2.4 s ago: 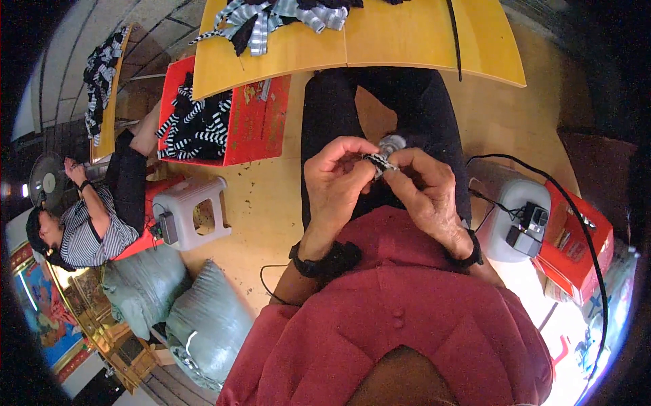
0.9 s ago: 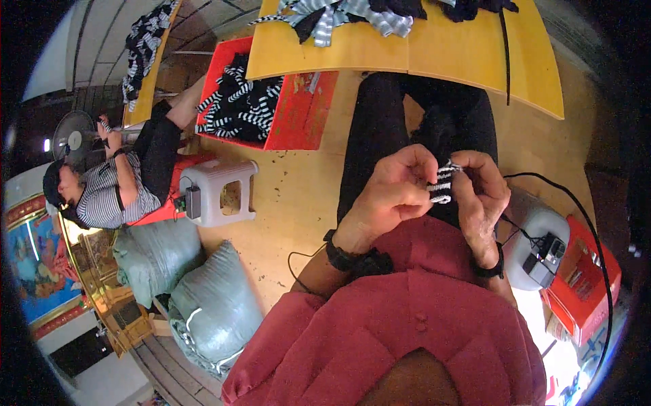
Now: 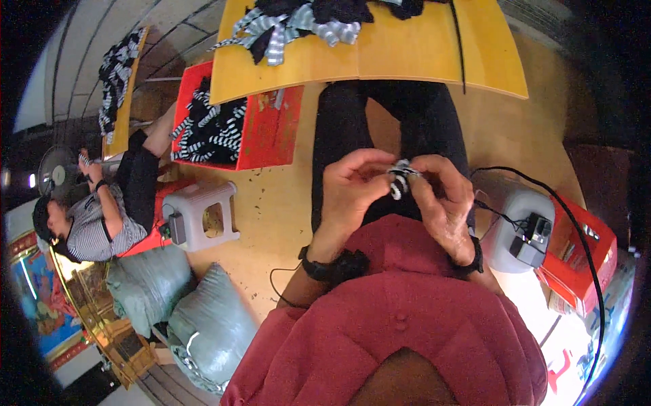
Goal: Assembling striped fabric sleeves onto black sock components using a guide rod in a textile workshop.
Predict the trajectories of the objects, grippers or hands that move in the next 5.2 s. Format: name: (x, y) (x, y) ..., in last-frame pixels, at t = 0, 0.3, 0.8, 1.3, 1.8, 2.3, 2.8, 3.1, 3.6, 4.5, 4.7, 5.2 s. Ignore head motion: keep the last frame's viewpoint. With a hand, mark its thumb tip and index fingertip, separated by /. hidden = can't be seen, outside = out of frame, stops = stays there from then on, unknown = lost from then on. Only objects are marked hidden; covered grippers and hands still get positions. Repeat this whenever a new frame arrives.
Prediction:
black-and-white striped fabric sleeve with black end: (401, 180) (393, 179) (399, 180) (396, 182) (403, 184) (391, 174) (390, 178) (389, 181) (398, 192) (394, 188) (412, 193) (395, 193)
left hand: (393, 179)/(390, 155) (390, 174)/(394, 159) (387, 195)/(397, 187) (384, 184)/(383, 174) (386, 193)/(386, 177) (381, 185)/(369, 162) (376, 178)/(374, 164) (376, 175)/(368, 170) (387, 193)/(377, 171) (385, 178)/(393, 165) (392, 189)/(401, 178) (380, 194)/(378, 183)

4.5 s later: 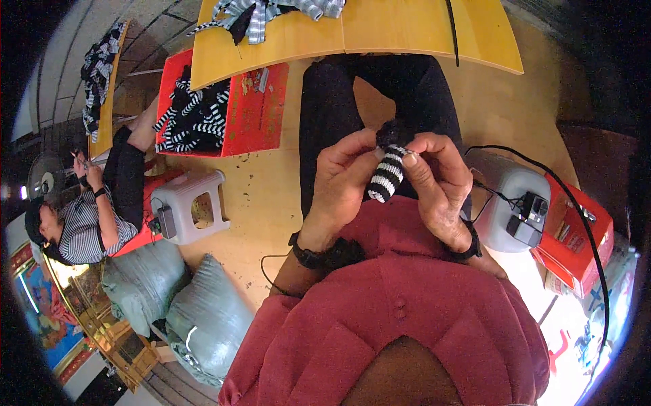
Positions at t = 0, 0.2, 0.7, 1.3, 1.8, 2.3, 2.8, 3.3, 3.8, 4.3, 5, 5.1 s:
black-and-white striped fabric sleeve with black end: (390, 164) (409, 168) (391, 169) (391, 185) (384, 202) (380, 159) (334, 128) (321, 135) (314, 145) (327, 172) (352, 175) (350, 178)
left hand: (380, 154)/(387, 139) (388, 165)/(397, 153) (375, 170)/(372, 159) (375, 192)/(373, 172) (368, 184)/(367, 171) (368, 147)/(357, 124) (303, 120)/(334, 102) (306, 114)/(315, 105) (304, 156)/(342, 169) (291, 126)/(317, 145) (373, 239)/(381, 229) (378, 244)/(383, 232)
right hand: (409, 155)/(411, 148) (411, 149)/(412, 141) (402, 152)/(404, 144) (401, 162)/(404, 156) (395, 170)/(398, 162) (401, 145)/(400, 140) (403, 166)/(403, 145) (365, 203)/(358, 151) (370, 258)/(345, 185) (359, 260)/(334, 166) (434, 311)/(376, 314) (436, 310)/(381, 312)

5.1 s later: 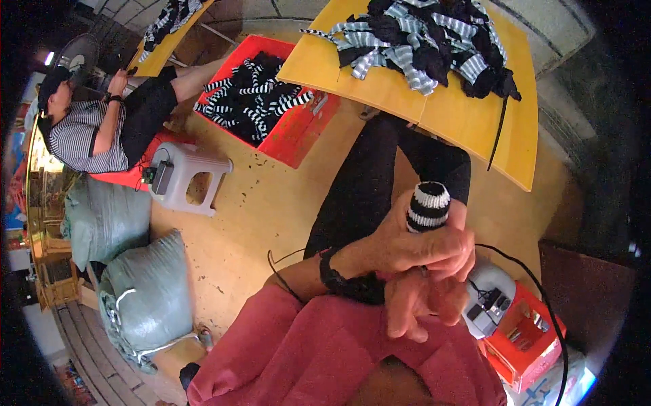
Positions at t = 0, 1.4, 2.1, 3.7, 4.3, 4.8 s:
black-and-white striped fabric sleeve with black end: (427, 212) (408, 202) (383, 142) (373, 169) (371, 169) (365, 174)
thin black guide rod: (499, 132) (499, 132) (502, 123) (418, 248) (416, 235) (413, 232)
left hand: (455, 246)/(446, 247) (427, 192)/(424, 221) (374, 117)/(386, 120) (394, 162)/(404, 199) (337, 127)/(389, 92) (351, 132)/(375, 109)
right hand: (438, 327)/(398, 321) (422, 229)/(397, 243) (499, 145)/(505, 146) (421, 262)/(421, 250) (420, 253)/(420, 243) (420, 254)/(421, 242)

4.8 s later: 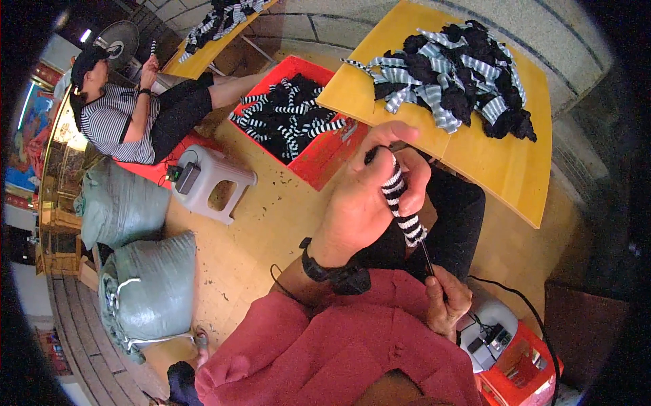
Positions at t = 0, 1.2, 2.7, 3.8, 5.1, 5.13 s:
black-and-white striped fabric sleeve with black end: (397, 195) (406, 205) (438, 201) (440, 200) (431, 205) (431, 205)
left hand: (389, 159)/(410, 143) (425, 213)/(426, 220) (425, 178)/(421, 167) (417, 182)/(418, 179) (410, 165)/(401, 153) (410, 167)/(402, 156)
right hand: (431, 278)/(433, 266) (433, 283)/(434, 280) (439, 267)/(432, 266) (447, 258)/(436, 257) (443, 268)/(429, 272) (444, 268)/(430, 273)

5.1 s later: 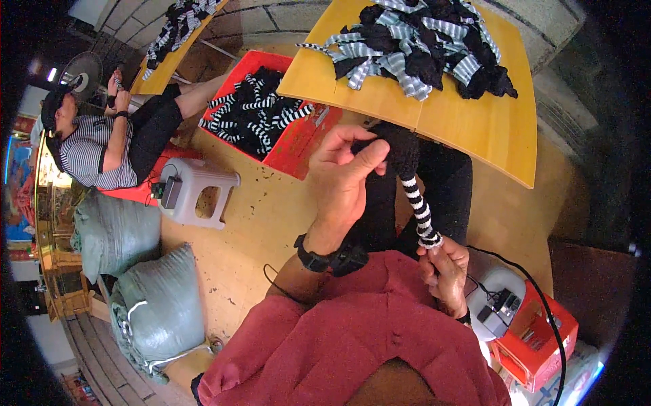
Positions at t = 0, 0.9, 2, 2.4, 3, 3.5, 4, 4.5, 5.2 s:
black-and-white striped fabric sleeve with black end: (408, 182) (412, 169) (406, 168) (414, 188) (410, 189) (429, 177) (430, 173) (413, 173) (428, 189)
left hand: (377, 145)/(366, 134) (393, 153)/(410, 137) (387, 138)/(402, 128) (437, 195)/(441, 200) (393, 142)/(414, 141) (384, 145)/(382, 138) (417, 168)/(413, 148) (392, 148)/(382, 133) (434, 187)/(419, 170)
right hand: (434, 246)/(420, 252) (434, 246)/(422, 255) (428, 249)/(419, 251) (433, 244)/(428, 243) (433, 243)/(425, 245) (444, 249)/(433, 252) (437, 249)/(428, 251) (427, 253)/(424, 251) (430, 247)/(434, 244)

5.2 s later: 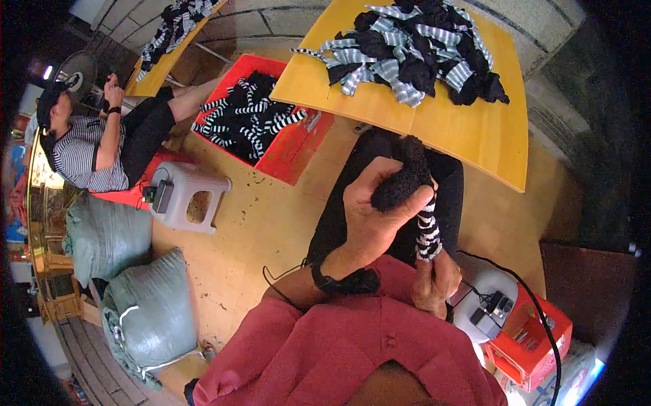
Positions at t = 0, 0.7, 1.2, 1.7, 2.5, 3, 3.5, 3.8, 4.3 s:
black-and-white striped fabric sleeve with black end: (421, 195) (409, 195) (415, 196) (412, 197) (407, 202) (407, 196) (409, 179) (402, 178) (402, 188)
left hand: (427, 193)/(412, 176) (405, 170)/(384, 163) (410, 175)/(392, 173) (384, 150)/(383, 136) (398, 171)/(398, 161) (407, 176)/(407, 177) (375, 154)/(377, 135) (379, 131)/(402, 124) (393, 152)/(416, 165)
right hand: (422, 252)/(427, 249) (418, 259)/(415, 257) (423, 255)/(425, 248) (418, 259)/(418, 253) (420, 257)/(419, 254) (417, 252)/(416, 248) (419, 248)/(415, 247) (416, 251)/(410, 248) (414, 252)/(410, 254)

